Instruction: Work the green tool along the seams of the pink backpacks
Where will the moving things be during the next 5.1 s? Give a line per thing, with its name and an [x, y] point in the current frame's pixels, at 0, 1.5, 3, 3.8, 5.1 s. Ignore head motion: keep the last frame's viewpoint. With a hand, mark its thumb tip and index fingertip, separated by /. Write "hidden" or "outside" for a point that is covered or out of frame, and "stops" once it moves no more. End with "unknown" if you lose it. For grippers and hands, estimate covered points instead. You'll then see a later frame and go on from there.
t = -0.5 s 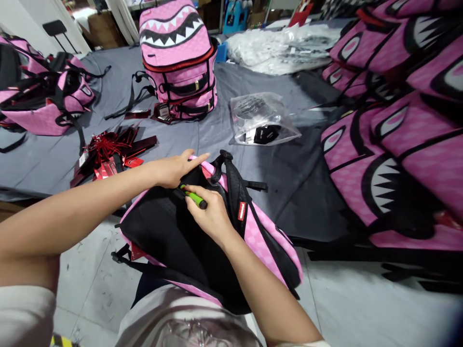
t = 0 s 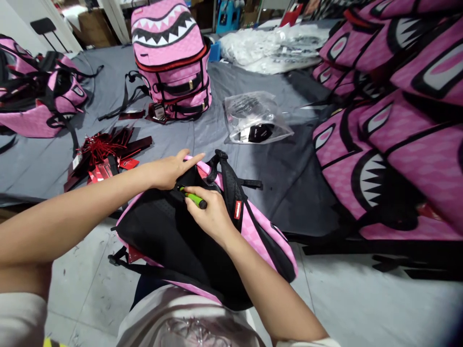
green tool with black cap: [195, 199] [269, 136] [205, 195] [174, 185] [216, 182]
pink shark backpack with black back: [203, 234] [197, 223] [189, 245] [179, 243] [178, 237]
left hand: [170, 179]/[202, 156] [176, 177]/[201, 157] [164, 198]/[151, 177] [164, 200]/[153, 177] [160, 197]/[148, 172]
right hand: [185, 199]/[178, 190] [267, 137]/[265, 137] [203, 200]/[196, 199] [173, 189]/[166, 186] [177, 189]/[177, 192]

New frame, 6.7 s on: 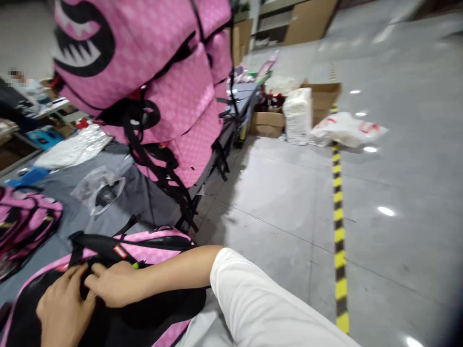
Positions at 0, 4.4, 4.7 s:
green tool with black cap: [135, 265] [108, 233] [136, 257]
pink shark backpack with black back: [109, 294] [95, 173] [95, 173]
pink shark backpack with black back: hidden [76, 332] [119, 295]
right hand: [96, 292]/[87, 281] [87, 252]/[94, 225] [108, 299]/[97, 287]

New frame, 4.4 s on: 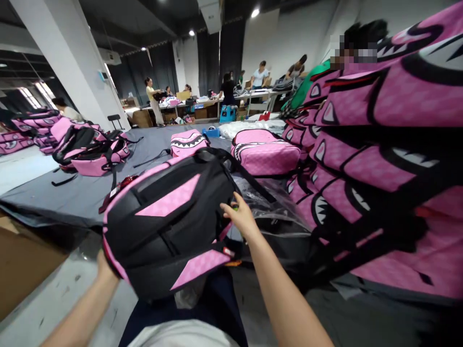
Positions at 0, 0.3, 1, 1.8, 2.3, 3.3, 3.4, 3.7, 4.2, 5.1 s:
green tool with black cap: [235, 206] [236, 244] [242, 238] [249, 230] [238, 230] [239, 229] [234, 229] [239, 232] [239, 232] [233, 242]
pink shark backpack with black back: [170, 222] [190, 239] [190, 233] [185, 216] [180, 214] [180, 211] [180, 210] [180, 210] [182, 208] [178, 214]
right hand: [219, 203]/[232, 191] [203, 238]/[203, 225] [237, 262]/[246, 243] [235, 224]/[240, 226] [227, 223]/[230, 231] [227, 222]/[229, 229] [224, 222]/[227, 229] [227, 225]/[229, 232] [227, 224]/[229, 230] [221, 239]/[224, 222]

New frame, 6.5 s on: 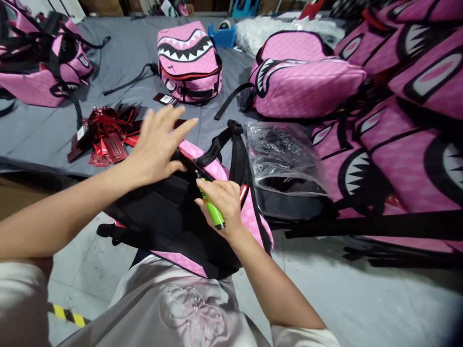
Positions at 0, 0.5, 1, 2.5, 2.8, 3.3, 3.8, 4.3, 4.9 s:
green tool with black cap: [212, 207] [214, 202] [213, 188] [205, 185] [207, 185] [207, 185] [209, 186] [206, 182] [203, 184]
pink shark backpack with black back: [188, 210] [187, 208] [188, 208] [183, 205] [180, 202] [183, 201] [184, 200] [185, 201] [196, 213]
left hand: [187, 163]/[196, 130] [184, 174]/[215, 136] [189, 170]/[211, 140] [192, 159]/[205, 139] [191, 161]/[205, 139] [204, 166]/[208, 139] [206, 167]/[209, 139] [191, 165]/[206, 138] [172, 171]/[199, 131]
right hand: [197, 197]/[193, 183] [199, 199]/[196, 186] [199, 191]/[198, 181] [202, 186]/[196, 180] [204, 187]/[193, 182] [199, 182]/[198, 179] [201, 180]/[200, 181] [201, 180]/[198, 179] [197, 183]/[194, 181]

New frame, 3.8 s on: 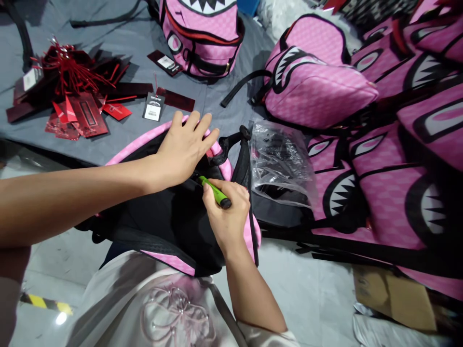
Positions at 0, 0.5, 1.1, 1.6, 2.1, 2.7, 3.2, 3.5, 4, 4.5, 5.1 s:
green tool with black cap: [215, 193] [212, 187] [206, 188] [209, 187] [194, 177] [192, 177] [192, 174] [192, 175] [196, 180] [238, 192] [295, 191]
pink shark backpack with black back: [179, 202] [181, 204] [192, 219] [195, 217] [190, 211] [187, 206] [186, 204] [185, 204] [187, 204] [170, 204] [174, 200]
left hand: [211, 167]/[221, 131] [192, 160]/[217, 130] [168, 164]/[212, 119] [172, 150]/[211, 122] [169, 148]/[210, 121] [176, 149]/[210, 120] [176, 150]/[210, 119] [173, 146]/[210, 119] [174, 146]/[209, 119] [179, 137]/[207, 116] [183, 136]/[206, 115]
right hand: [206, 183]/[203, 184] [206, 184]/[202, 182] [200, 186]/[196, 183] [204, 185]/[202, 182] [185, 175]/[182, 167] [186, 177]/[180, 167] [186, 174]/[186, 167] [189, 177]/[183, 167] [187, 175]/[182, 166] [238, 183]/[231, 178] [281, 183]/[294, 185]

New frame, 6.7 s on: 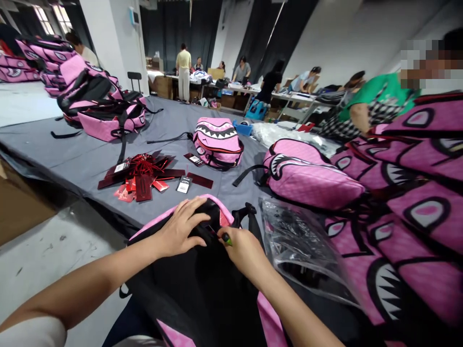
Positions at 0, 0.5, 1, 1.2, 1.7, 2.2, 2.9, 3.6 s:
green tool with black cap: [226, 239] [212, 231] [199, 224] [198, 224] [200, 222] [205, 223] [198, 211] [203, 217]
pink shark backpack with black back: [203, 280] [199, 279] [194, 276] [193, 273] [195, 275] [195, 274] [198, 262] [195, 248]
left hand: [204, 241]/[206, 218] [192, 236]/[192, 199] [187, 230]/[193, 200] [186, 228]/[192, 200] [188, 230]/[191, 201] [190, 231]/[190, 201] [186, 227]/[190, 201] [186, 229]/[189, 203]

